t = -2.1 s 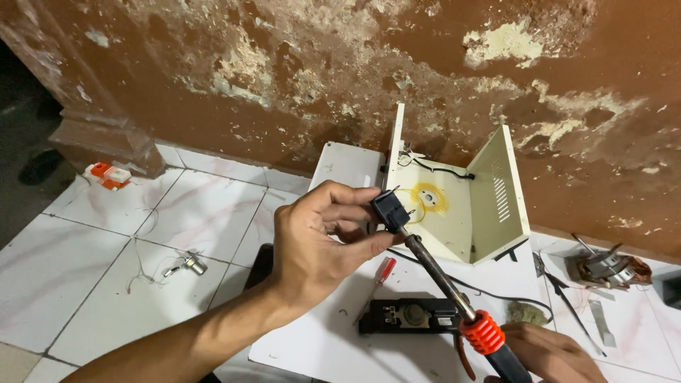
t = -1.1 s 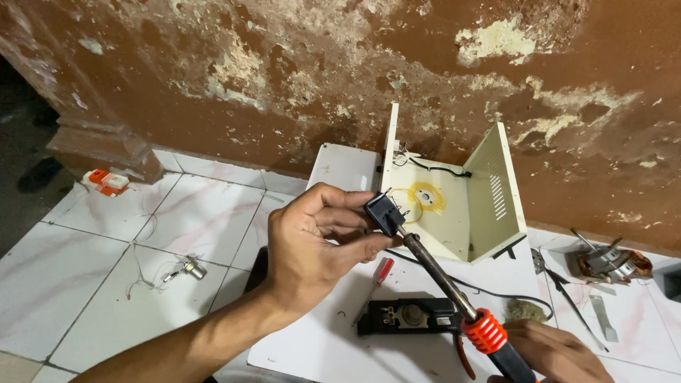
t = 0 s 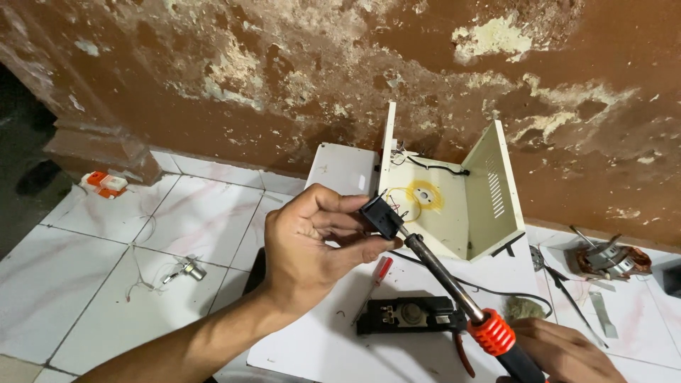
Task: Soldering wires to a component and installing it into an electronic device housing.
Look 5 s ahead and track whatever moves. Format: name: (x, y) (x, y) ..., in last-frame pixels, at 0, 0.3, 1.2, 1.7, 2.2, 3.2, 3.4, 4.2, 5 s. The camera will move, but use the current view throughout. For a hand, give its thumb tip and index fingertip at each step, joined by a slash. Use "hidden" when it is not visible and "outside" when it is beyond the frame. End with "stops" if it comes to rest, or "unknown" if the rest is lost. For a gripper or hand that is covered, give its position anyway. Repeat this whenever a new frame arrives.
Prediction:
small black rectangular component: (381, 217) (383, 220) (382, 220) (383, 225) (384, 221) (409, 264) (406, 264) (397, 247) (396, 244)
orange and black soldering iron: (492, 333) (490, 333) (496, 340) (496, 336) (504, 337) (521, 245) (515, 246) (520, 281) (514, 245)
left hand: (390, 245)/(358, 218) (390, 248)/(360, 223) (389, 248)/(358, 221) (390, 253)/(362, 218) (392, 250)/(362, 218) (403, 283)/(412, 248) (401, 279)/(411, 249) (388, 260)/(400, 235) (393, 261)/(400, 232)
right hand: (505, 381)/(501, 340) (495, 378)/(500, 344) (510, 371)/(501, 336) (510, 373)/(501, 334) (515, 379)/(510, 341) (533, 292)/(537, 283) (532, 298)/(527, 283) (583, 310)/(552, 306) (535, 300)/(533, 283)

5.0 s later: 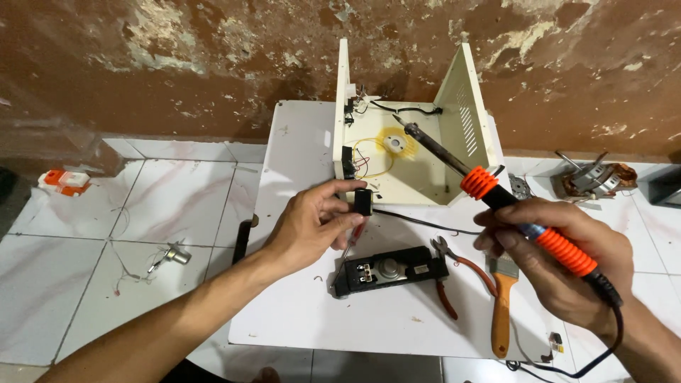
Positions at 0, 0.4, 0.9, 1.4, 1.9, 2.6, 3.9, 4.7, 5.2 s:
small black rectangular component: (363, 201) (353, 203) (351, 222) (355, 231) (356, 231) (355, 232) (357, 233) (360, 231) (372, 228)
orange and black soldering iron: (482, 185) (447, 192) (443, 208) (429, 213) (427, 212) (427, 213) (424, 209) (447, 182) (413, 161)
left hand: (361, 219)/(366, 187) (352, 218)/(357, 192) (352, 237)/(350, 214) (359, 246)/(357, 222) (359, 249)/(357, 222) (358, 249)/(356, 223) (358, 249)/(355, 222) (366, 248)/(360, 224) (372, 246)/(367, 217)
right hand: (506, 241)/(503, 223) (495, 253)/(461, 198) (467, 250)/(453, 231) (453, 244)/(435, 241) (451, 243)/(434, 239) (451, 243)/(435, 240) (454, 249)/(434, 236) (466, 219)/(455, 213) (424, 208)/(412, 185)

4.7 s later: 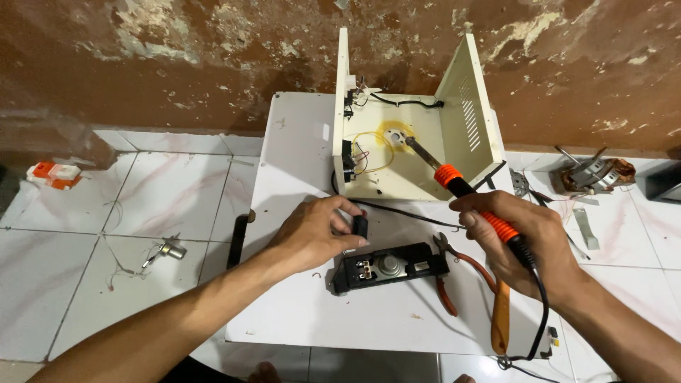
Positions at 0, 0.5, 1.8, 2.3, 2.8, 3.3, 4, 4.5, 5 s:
orange and black soldering iron: (450, 178) (416, 156) (402, 141) (406, 138) (403, 139) (410, 152) (433, 177) (439, 189) (456, 209)
right hand: (470, 216)/(458, 210) (427, 205)/(414, 181) (406, 180)/(398, 162) (409, 180)/(401, 162) (407, 181)/(399, 163) (412, 185)/(404, 172) (442, 203)/(432, 200) (454, 218)/(443, 214) (485, 224)/(470, 229)

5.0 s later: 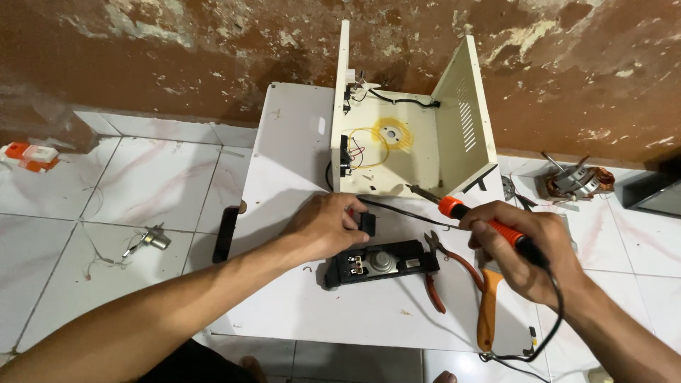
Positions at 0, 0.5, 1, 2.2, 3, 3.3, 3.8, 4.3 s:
small black rectangular component: (366, 223) (369, 224) (369, 225) (370, 225) (386, 212) (396, 196) (387, 217) (376, 226)
orange and black soldering iron: (452, 207) (472, 206) (469, 207) (468, 206) (482, 213) (485, 214) (482, 217) (481, 218)
left hand: (369, 240)/(365, 214) (372, 241)/(366, 215) (371, 240)/(366, 215) (371, 241)/(366, 214) (382, 230)/(384, 201) (394, 218)/(390, 181) (383, 231)/(392, 207) (366, 237)/(370, 234)
right hand: (481, 223)/(465, 228) (505, 220)/(487, 227) (499, 220)/(482, 227) (499, 219)/(482, 227) (542, 232)/(513, 247) (543, 230)/(516, 248) (542, 233)/(515, 251) (538, 235)/(512, 252)

